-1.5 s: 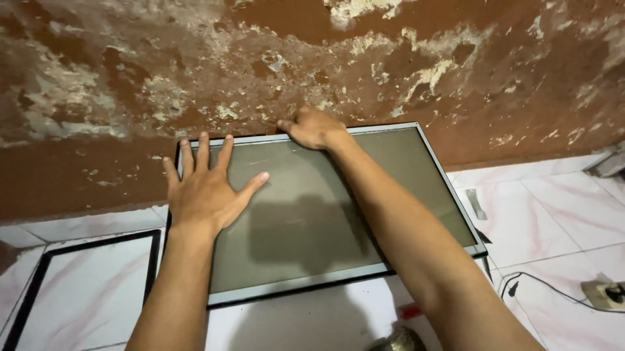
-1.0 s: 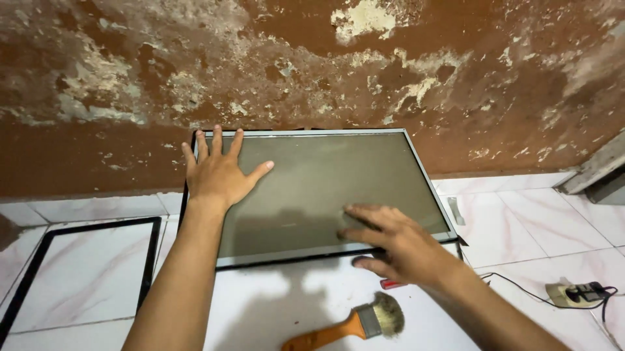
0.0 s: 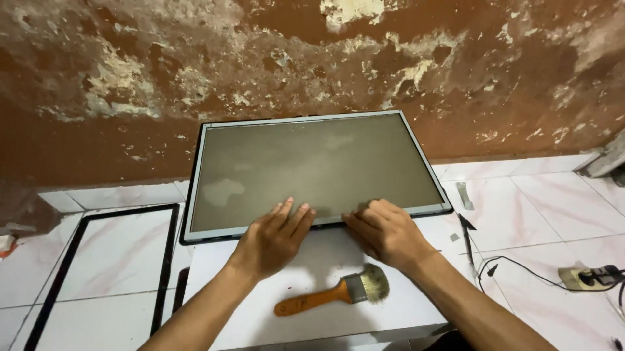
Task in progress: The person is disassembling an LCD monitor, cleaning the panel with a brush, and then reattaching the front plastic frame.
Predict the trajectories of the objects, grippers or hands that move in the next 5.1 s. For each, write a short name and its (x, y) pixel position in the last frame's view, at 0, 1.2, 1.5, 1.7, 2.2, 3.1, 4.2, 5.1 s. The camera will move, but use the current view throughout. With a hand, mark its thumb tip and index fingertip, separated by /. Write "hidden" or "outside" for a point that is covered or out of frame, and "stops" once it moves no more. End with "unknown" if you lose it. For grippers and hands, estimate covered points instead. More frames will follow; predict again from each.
orange-handled paintbrush: (337, 292) (337, 292) (337, 292) (337, 292) (347, 296) (461, 185) (468, 189) (224, 190)
left hand: (303, 221)/(313, 212) (299, 221)/(315, 213) (302, 228)/(316, 216) (308, 227)/(311, 219) (309, 235)/(301, 232) (319, 239)/(326, 217) (314, 235)/(335, 215) (338, 244)/(325, 210)
right hand: (344, 224)/(345, 222) (338, 222)/(339, 219) (378, 237)/(387, 237) (371, 273)/(363, 253) (348, 299)/(334, 281) (455, 194)/(442, 185) (450, 193)/(445, 190) (214, 211)/(206, 207)

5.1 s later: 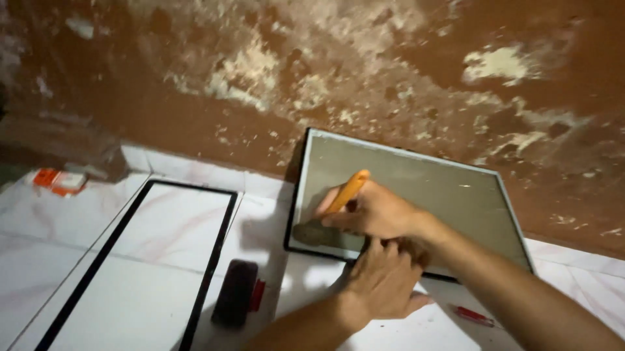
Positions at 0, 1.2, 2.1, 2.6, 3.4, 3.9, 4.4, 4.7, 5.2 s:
orange-handled paintbrush: (337, 205) (503, 164) (595, 296) (592, 272) (530, 167) (590, 307) (464, 295) (539, 303) (527, 245)
left hand: (430, 296)/(418, 255) (423, 296)/(431, 248) (422, 292)/(435, 248) (424, 292)/(438, 248) (426, 288)/(436, 250) (417, 291)/(431, 249) (415, 290)/(422, 236) (422, 293)/(431, 236) (429, 299)/(435, 229)
right hand: (330, 224)/(323, 218) (488, 172)/(489, 176) (576, 294)/(568, 289) (577, 268)/(572, 260) (518, 173)/(516, 171) (569, 308)/(561, 304) (443, 303)/(436, 291) (522, 313)/(509, 294) (506, 247)/(524, 229)

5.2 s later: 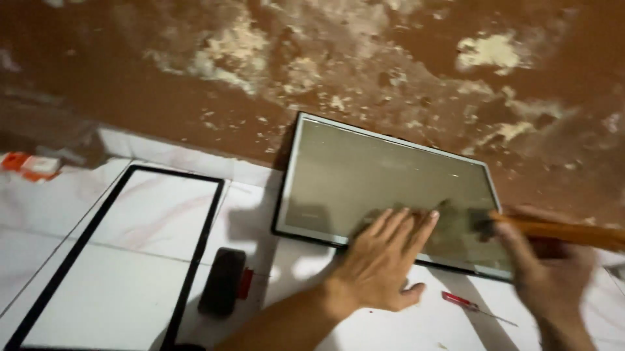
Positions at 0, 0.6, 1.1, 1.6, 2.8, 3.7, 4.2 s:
orange-handled paintbrush: (522, 228) (285, 227) (291, 166) (313, 76) (515, 266) (542, 299) (535, 299)
left hand: (423, 282)/(431, 212) (424, 282)/(419, 222) (432, 288)/(418, 232) (431, 283)/(433, 221) (432, 265)/(418, 256) (439, 280)/(443, 241) (425, 270)/(438, 239)
right hand: (501, 231)/(520, 212) (284, 233)/(275, 224) (279, 181)/(290, 192) (303, 87)/(306, 89) (505, 275)/(489, 265) (530, 301)/(530, 279) (518, 304)/(520, 273)

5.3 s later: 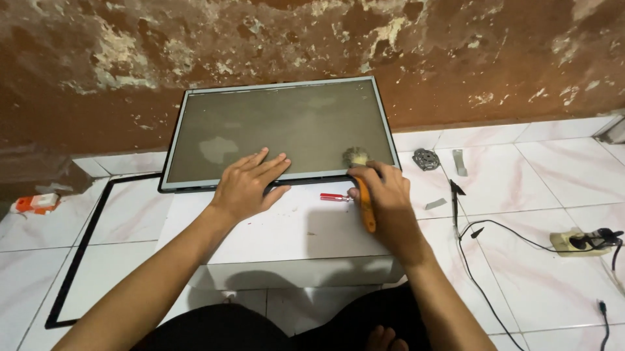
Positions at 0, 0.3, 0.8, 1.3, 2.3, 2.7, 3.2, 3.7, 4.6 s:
orange-handled paintbrush: (362, 189) (357, 185) (348, 190) (336, 196) (411, 189) (438, 153) (391, 51) (422, 165) (280, 198)
left hand: (288, 186)/(290, 161) (291, 189)/(281, 153) (294, 192)/(279, 152) (292, 188)/(277, 151) (291, 184)/(277, 152) (290, 183)/(276, 152) (288, 184)/(274, 154) (288, 182)/(271, 151) (281, 193)/(278, 152)
right hand: (344, 190)/(345, 169) (348, 185)/(344, 166) (343, 189)/(340, 177) (326, 199)/(320, 188) (393, 194)/(398, 189) (423, 151)/(431, 149) (382, 56)/(386, 56) (406, 167)/(410, 176) (276, 206)/(258, 181)

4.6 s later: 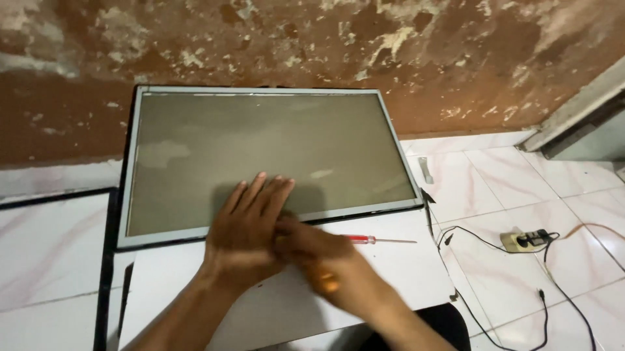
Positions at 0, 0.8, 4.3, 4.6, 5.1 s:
orange-handled paintbrush: (308, 255) (432, 227) (291, 287) stops
small red-handled screwdriver: (375, 240) (375, 240) (375, 240) (367, 241) (381, 205)
left hand: (289, 237)/(288, 183) (304, 231)/(281, 188) (303, 223)/(280, 188) (302, 225)/(283, 190) (301, 228)/(283, 194)
right hand: (299, 266)/(275, 234) (420, 241)/(414, 225) (376, 313)/(352, 291) (376, 257)/(370, 241) (360, 213)/(353, 202)

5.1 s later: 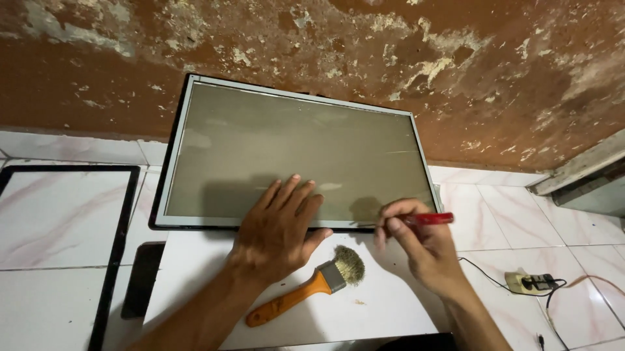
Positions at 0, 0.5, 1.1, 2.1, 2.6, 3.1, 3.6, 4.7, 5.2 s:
orange-handled paintbrush: (311, 286) (311, 286) (311, 286) (311, 286) (311, 286) (297, 309) (260, 201) (369, 114) (410, 125)
small red-handled screwdriver: (414, 220) (386, 216) (375, 243) (360, 257) (361, 257) (371, 257) stops
left hand: (329, 233)/(316, 198) (327, 229)/(322, 201) (324, 231)/(314, 201) (328, 239)/(323, 179) (329, 244)/(325, 183) (247, 227)/(216, 185) (196, 221)/(145, 197) (175, 225)/(164, 209) (140, 253)/(131, 240)
right hand: (390, 226)/(386, 214) (363, 227)/(365, 216) (350, 245)/(360, 245) (355, 260)/(354, 248) (359, 300)/(351, 279) (317, 311)/(303, 288) (240, 216)/(232, 206) (377, 133)/(361, 98) (410, 126)/(411, 110)

